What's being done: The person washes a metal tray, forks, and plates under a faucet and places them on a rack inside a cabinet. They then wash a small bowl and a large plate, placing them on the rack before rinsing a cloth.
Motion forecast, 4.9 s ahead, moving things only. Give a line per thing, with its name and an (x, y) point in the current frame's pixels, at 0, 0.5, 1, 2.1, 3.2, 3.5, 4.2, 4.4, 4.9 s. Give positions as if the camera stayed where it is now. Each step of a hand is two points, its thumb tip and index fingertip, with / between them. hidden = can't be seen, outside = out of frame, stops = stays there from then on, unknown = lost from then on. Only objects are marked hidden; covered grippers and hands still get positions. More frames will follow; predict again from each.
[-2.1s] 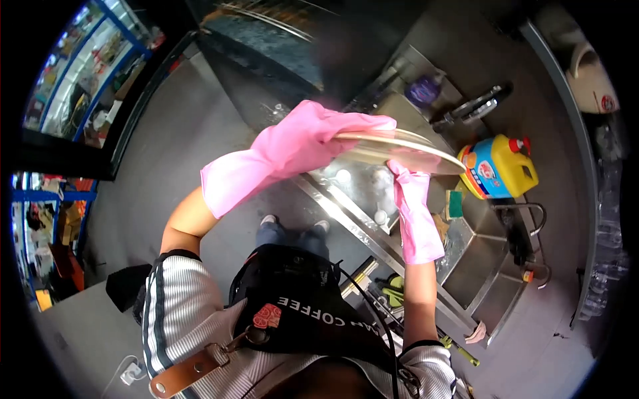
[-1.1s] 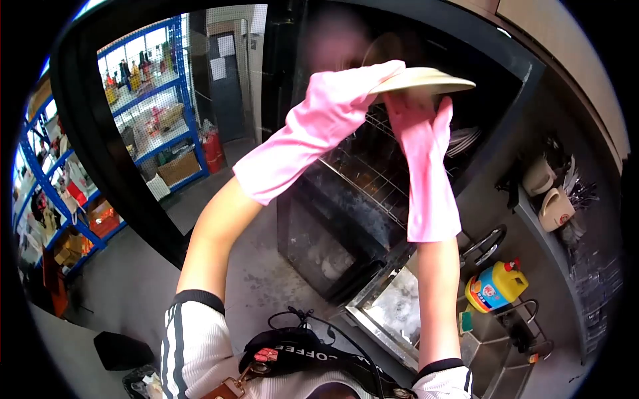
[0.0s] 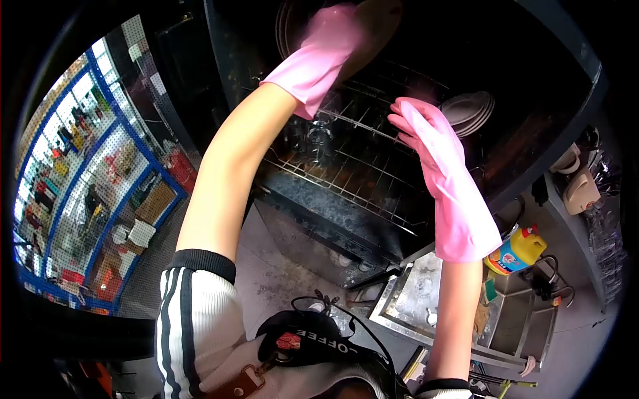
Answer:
large cream plate: (367, 35) (347, 15) (327, 8) (343, 44) (343, 44) hidden hidden hidden hidden
large black-framed glass cabinet door: (95, 190) (95, 190) (95, 190) (95, 190) (128, 246) (366, 271) (404, 154) (417, 188) (417, 188)
left hand: (368, 24)/(376, 17) (372, 26)/(376, 21) (366, 23)/(366, 21) (311, 119)/(303, 125) (153, 375)/(146, 358) outside (481, 239)/(471, 235) (495, 278)/(485, 275) (510, 336)/(501, 339)
right hand: (409, 105)/(402, 103) (414, 108)/(406, 100) (413, 111)/(403, 102) (413, 174)/(396, 158) (482, 358)/(482, 339) (505, 377)/(506, 362) (504, 398)/(503, 390) (507, 384)/(506, 374) (519, 344)/(516, 334)

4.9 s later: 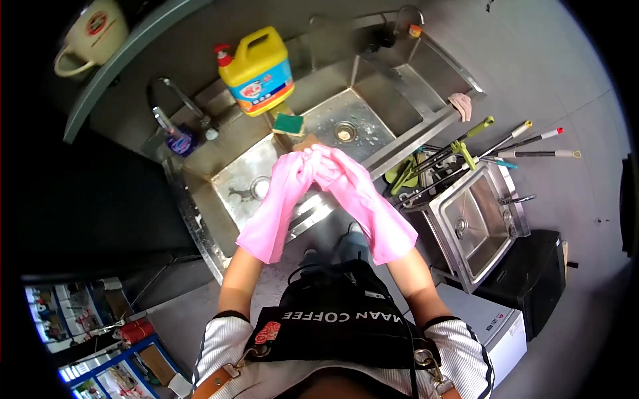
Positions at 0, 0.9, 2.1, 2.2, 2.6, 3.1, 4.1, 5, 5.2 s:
small black-framed glass cabinet door: (177, 282) (177, 282) (177, 282) (177, 282) (177, 282) (177, 282) (188, 325) (191, 318) (191, 318)
left hand: (317, 156)/(320, 167) (288, 178)/(291, 179) (292, 177)/(293, 181) (294, 178)/(295, 183) (272, 198)/(272, 199) (178, 254)/(177, 260) (217, 347)/(213, 354) (199, 312)/(200, 313) (221, 229)/(221, 227)
right hand: (338, 151)/(316, 148) (323, 45)/(321, 47) (318, 61)/(311, 56) (313, 58)/(307, 53) (342, 71)/(343, 66) (356, 119)/(354, 112) (239, 197)/(238, 197) (264, 178)/(261, 179) (262, 163)/(257, 163)

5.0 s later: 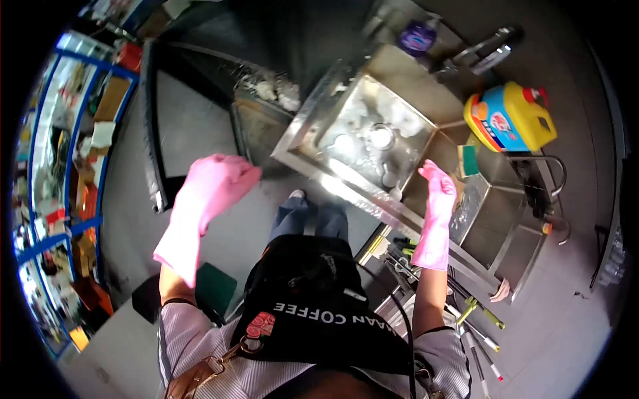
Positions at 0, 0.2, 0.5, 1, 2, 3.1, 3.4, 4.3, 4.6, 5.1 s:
small white dish with handle: (342, 144) hidden hidden hidden (341, 136) (409, 106) (420, 95) stops
left hand: (254, 175)/(249, 172) (364, 139)/(361, 136) (340, 152)/(345, 144) (343, 145)/(347, 139) (334, 146)/(340, 139) (413, 104)/(410, 104) (424, 93)/(420, 95) (434, 91)/(427, 88) (423, 66)/(421, 78) (431, 84)/(433, 85)
right hand: (433, 172)/(430, 167) (444, 162)/(442, 154) (517, 191)/(518, 184) (531, 168)/(529, 166) (522, 160)/(524, 158) (448, 66)/(443, 68) (446, 69)/(440, 68) (426, 90)/(413, 93) (428, 74)/(413, 69) (417, 98)/(418, 95)

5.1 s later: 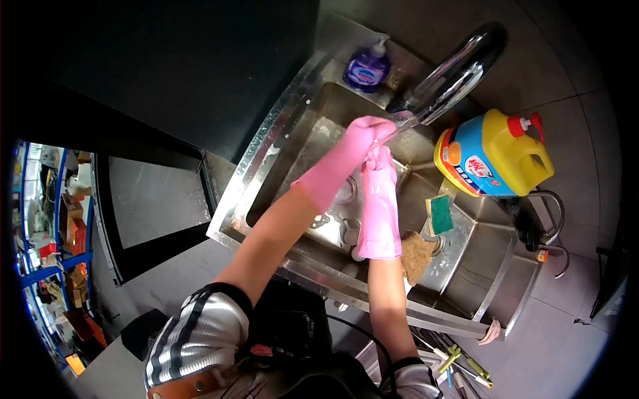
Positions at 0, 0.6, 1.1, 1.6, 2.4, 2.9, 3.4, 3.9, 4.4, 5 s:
small white dish with handle: (376, 143) (368, 160) (376, 157) (374, 145) (309, 133) (280, 163) (220, 188) (179, 164) hidden hidden
small white dish with handle: (350, 236) (350, 236) (350, 236) (348, 222) (344, 195) (356, 154) (359, 153) (371, 150) (367, 148) (377, 161)
left hand: (384, 130)/(387, 130) (370, 147)/(378, 141) (380, 145)/(388, 140) (379, 128)/(385, 123) (310, 130)/(312, 124) (283, 160)/(283, 152) (219, 181)/(230, 170) (176, 171)/(180, 162) (219, 108)/(217, 113) (224, 112)/(221, 118)
right hand: (367, 151)/(371, 145) (380, 173)/(377, 158) (371, 212)/(372, 207) (346, 212)/(347, 209) (355, 189)/(355, 192) (370, 157)/(369, 162) (346, 148)/(347, 145) (359, 135)/(360, 132) (356, 145)/(356, 142) (360, 148)/(360, 145)

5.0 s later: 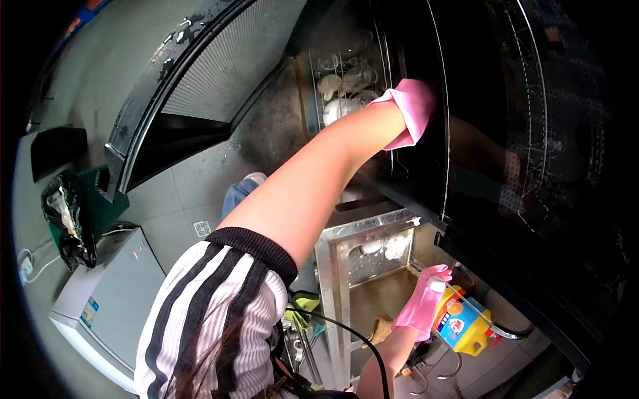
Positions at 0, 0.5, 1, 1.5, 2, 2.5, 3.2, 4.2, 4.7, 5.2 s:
small white dish with handle: (437, 285) (446, 280) (445, 282) (441, 277) (442, 272) (446, 277) (452, 284) (439, 290) (445, 286) (451, 281)
left hand: (408, 118)/(398, 115) (407, 111)/(396, 108) (406, 109)/(394, 108) (409, 88)/(394, 92) (382, 250)/(357, 246) (452, 278)/(450, 276) (457, 264)/(453, 272) (452, 274)/(447, 279) (455, 286)/(443, 285) (453, 266)/(452, 260)
right hand: (436, 266)/(438, 265) (436, 266)/(438, 265) (437, 268)/(438, 266) (439, 265)/(440, 264) (450, 260)/(451, 259) (444, 275)/(444, 267) (442, 280)/(433, 274) (430, 278)/(424, 280) (440, 283)/(431, 283) (438, 276)/(432, 271)

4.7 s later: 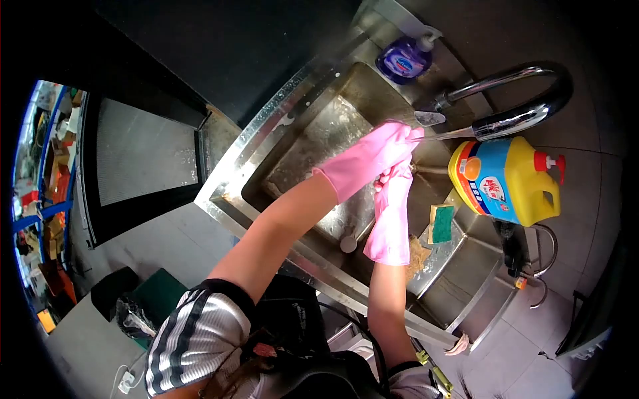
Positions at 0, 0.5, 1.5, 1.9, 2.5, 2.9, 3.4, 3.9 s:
small white dish with handle: (389, 147) (385, 136) (384, 124) (354, 112) (382, 133) (365, 119) (335, 139) (307, 149)
small white dish with handle: (348, 243) (348, 243) (348, 243) (348, 243) hidden hidden hidden (370, 141)
left hand: (418, 139)/(405, 151) (390, 120)/(395, 116) (396, 133)/(400, 124) (369, 109)/(370, 103) (385, 138)/(389, 130) (368, 125)/(377, 110) (344, 143)/(346, 134) (315, 151)/(323, 148)
right hand: (406, 152)/(391, 161) (387, 146)/(379, 148) (397, 127)/(382, 130) (391, 140)/(377, 143) (353, 236)/(356, 231) (353, 240)/(356, 235) (348, 234)/(352, 232) (366, 150)/(360, 146)

